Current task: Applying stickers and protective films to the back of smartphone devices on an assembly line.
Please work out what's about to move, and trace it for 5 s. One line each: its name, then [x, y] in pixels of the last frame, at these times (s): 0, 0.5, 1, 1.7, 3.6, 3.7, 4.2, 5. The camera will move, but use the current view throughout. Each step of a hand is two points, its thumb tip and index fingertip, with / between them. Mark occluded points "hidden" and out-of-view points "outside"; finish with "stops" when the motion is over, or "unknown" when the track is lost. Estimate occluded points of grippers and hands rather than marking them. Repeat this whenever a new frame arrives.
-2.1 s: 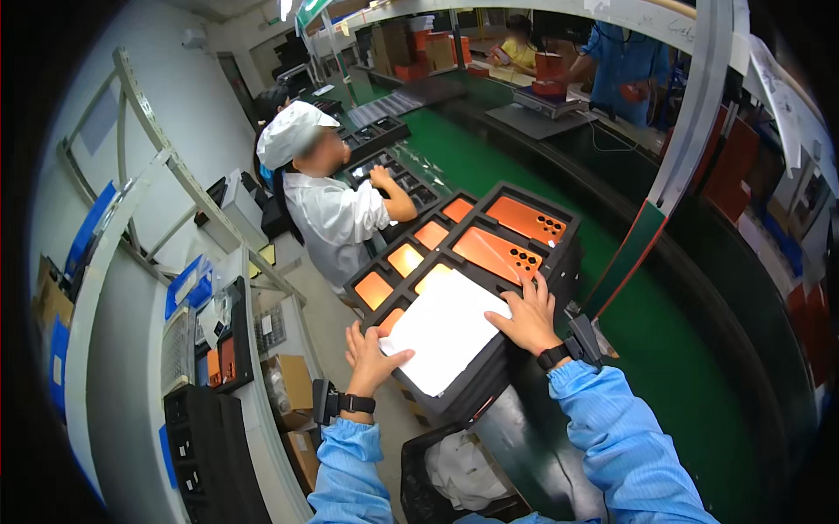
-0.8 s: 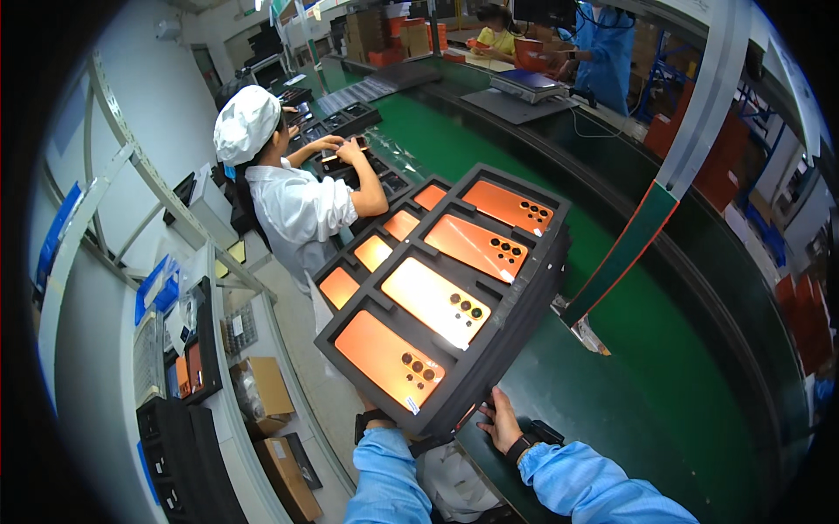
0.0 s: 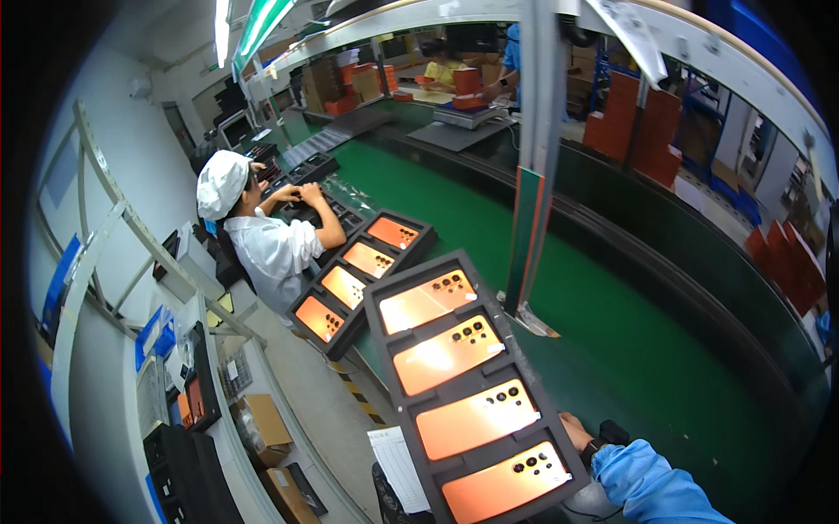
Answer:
white handwritten paper sheet: [397, 468] [490, 516] [488, 493] outside [676, 434] [699, 438] [687, 478] [699, 474]
stack of black foam trays with orange phones: [461, 386] [560, 449] [702, 482] [702, 482] [702, 482] [702, 482] [702, 482] [631, 469]
left hand: [445, 475]/[456, 469] [541, 517]/[550, 510] [440, 499]/[446, 496] [602, 496]/[611, 481] [622, 450]/[618, 419] [618, 449]/[612, 423] [516, 370]/[495, 329] [502, 355]/[512, 361]
right hand: [548, 414]/[549, 423] [620, 446]/[615, 449] [741, 491]/[736, 488] outside/[705, 475] [726, 452]/[727, 418] [685, 485]/[689, 453] [652, 509]/[659, 491] outside

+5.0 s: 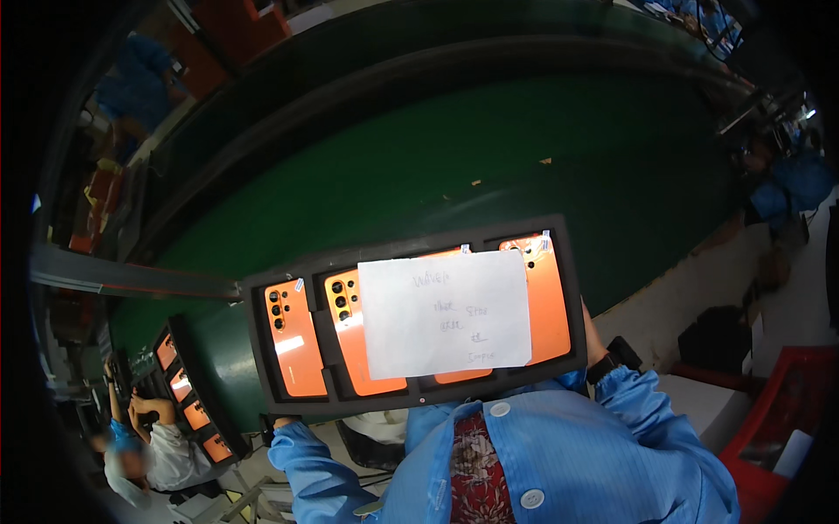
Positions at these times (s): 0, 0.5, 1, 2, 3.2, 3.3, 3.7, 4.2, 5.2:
white roll of printed labels: hidden hidden hidden hidden [419, 387] [435, 386] [509, 366] [492, 345] [457, 327]
left hand: [256, 352]/[273, 337] [278, 391]/[292, 375] [275, 397]/[289, 381] [260, 369]/[270, 356] [403, 438]/[379, 356] [415, 432]/[397, 353] [517, 408]/[427, 353] [516, 391]/[465, 346] [515, 376]/[440, 340]
right hand: [571, 294]/[545, 295] [574, 266]/[546, 272] [573, 266]/[546, 274] unknown

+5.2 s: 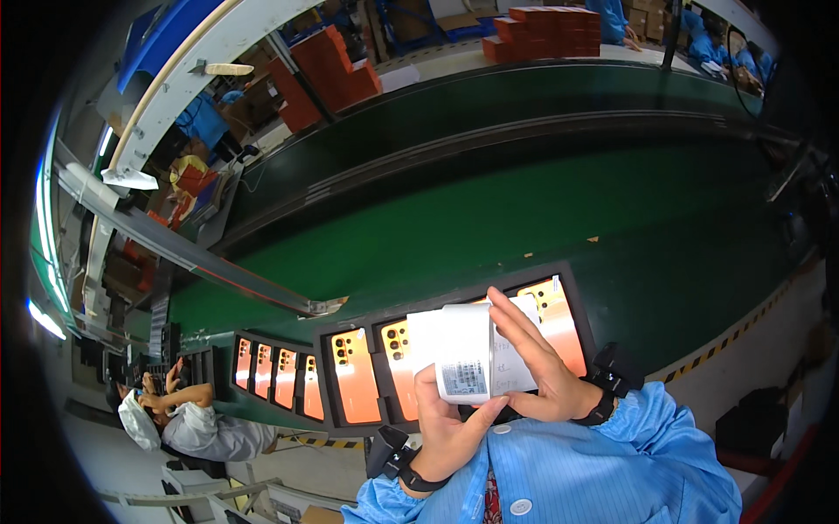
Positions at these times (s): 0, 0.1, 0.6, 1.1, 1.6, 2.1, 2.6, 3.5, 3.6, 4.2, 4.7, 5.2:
white roll of printed labels: [464, 354] [461, 351] [454, 371] [456, 434] [467, 455] [484, 473] [488, 465] [491, 461] [492, 461] [492, 455] [447, 417] [471, 429]
left hand: [501, 400]/[452, 362] [500, 397]/[450, 361] [493, 408]/[447, 377] [455, 471]/[415, 408] [474, 479]/[455, 444] [482, 504]/[470, 469] [466, 477]/[478, 468] [476, 478]/[487, 463] [477, 477]/[488, 463] [491, 492]/[496, 460] [481, 455]/[469, 433] [488, 469]/[473, 447]
right hand: [510, 392]/[492, 309] [506, 392]/[487, 316] [481, 406]/[468, 363] [480, 449]/[457, 430] [483, 462]/[461, 448] [498, 473]/[479, 467] [502, 468]/[484, 461] [488, 451]/[500, 452] [488, 450]/[501, 452] [488, 441]/[497, 443] [468, 452]/[488, 430] [498, 439]/[506, 437]

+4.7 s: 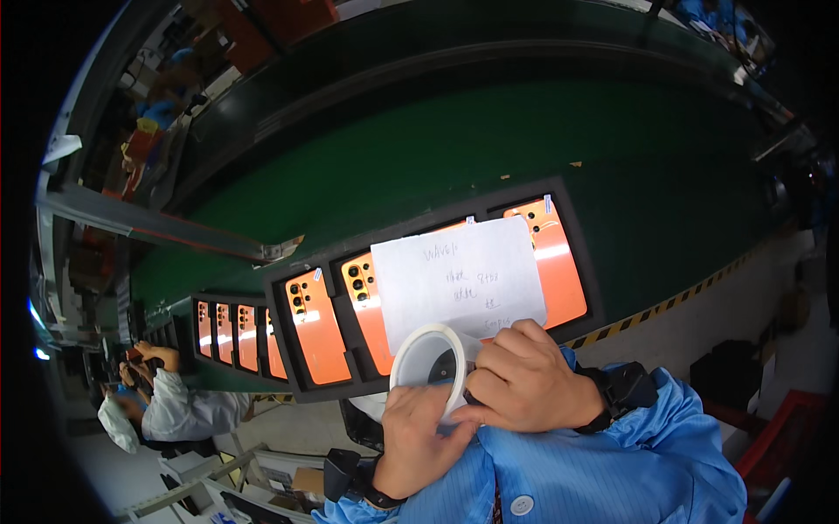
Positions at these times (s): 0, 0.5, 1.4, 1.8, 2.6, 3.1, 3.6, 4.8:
white roll of printed labels: [430, 373] [460, 386] [455, 389] [441, 378] [449, 359] [432, 369] [338, 350] [333, 330]
small silver sticker piece: hidden hidden [528, 336] [537, 326] [458, 251] [413, 252] hidden hidden
left hand: [475, 417]/[459, 391] [485, 432]/[464, 406] [451, 438]/[441, 390] [329, 392]/[417, 361] [444, 423]/[458, 366] [490, 425]/[504, 379] [407, 368]/[401, 338] [397, 348]/[387, 317]
right hand: [461, 416]/[484, 388] [497, 398]/[507, 396] [556, 333]/[544, 331] [570, 322]/[545, 324] [494, 221]/[418, 269] [439, 224]/[376, 270] [550, 408]/[493, 384] [534, 452]/[476, 415]

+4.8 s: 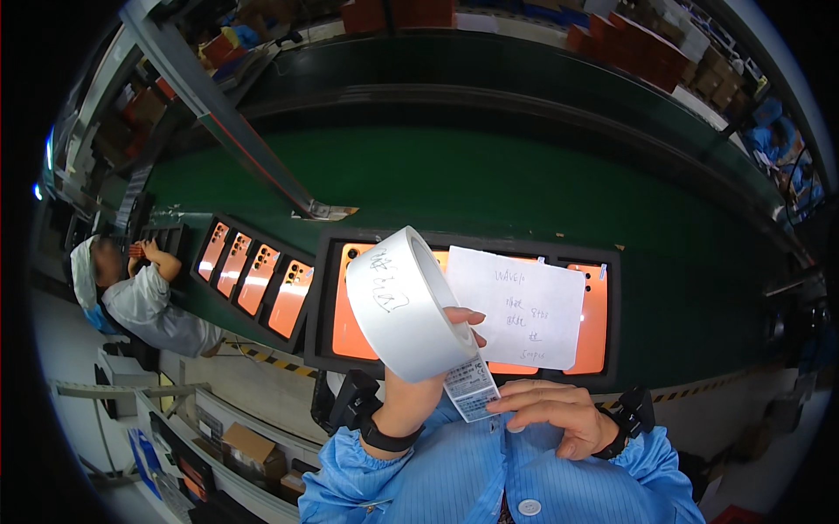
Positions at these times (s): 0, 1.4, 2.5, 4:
white roll of printed labels: [409, 305] [410, 302] [387, 303] [306, 438]
left hand: [462, 342]/[466, 312] [461, 340]/[465, 308] [451, 353]/[441, 315] [358, 448]/[342, 434]
right hand: [564, 462]/[508, 424] [562, 458]/[513, 424] [532, 454]/[506, 430] [366, 460]/[354, 444]

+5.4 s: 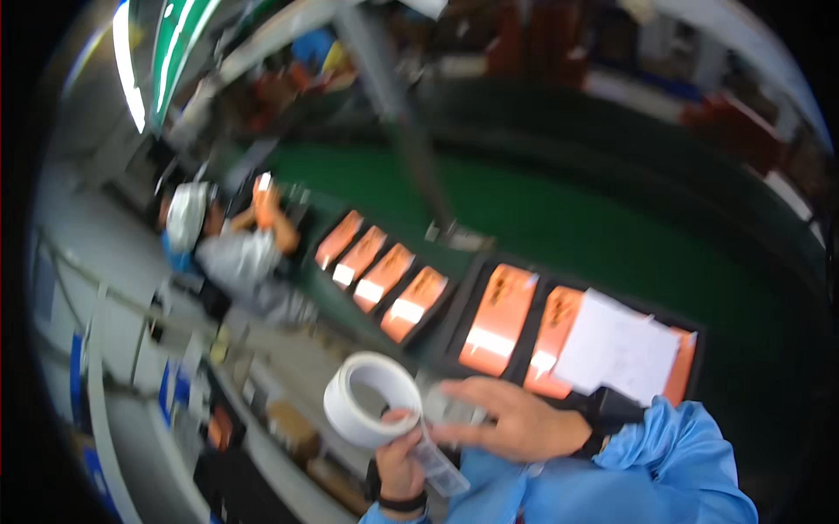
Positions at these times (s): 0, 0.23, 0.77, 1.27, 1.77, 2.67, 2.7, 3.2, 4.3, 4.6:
white roll of printed labels: [374, 400] [498, 334] hidden hidden hidden hidden hidden hidden hidden hidden
left hand: [412, 439]/[403, 415] [486, 412]/[513, 356] [622, 199]/[629, 153] [327, 324]/[337, 306] [342, 337]/[350, 319] [371, 337]/[377, 323] [373, 338]/[379, 324] [390, 337]/[400, 326] [417, 346]/[429, 328] [528, 302]/[525, 244]
right hand: [473, 432]/[440, 418] [564, 421]/[535, 427] unknown

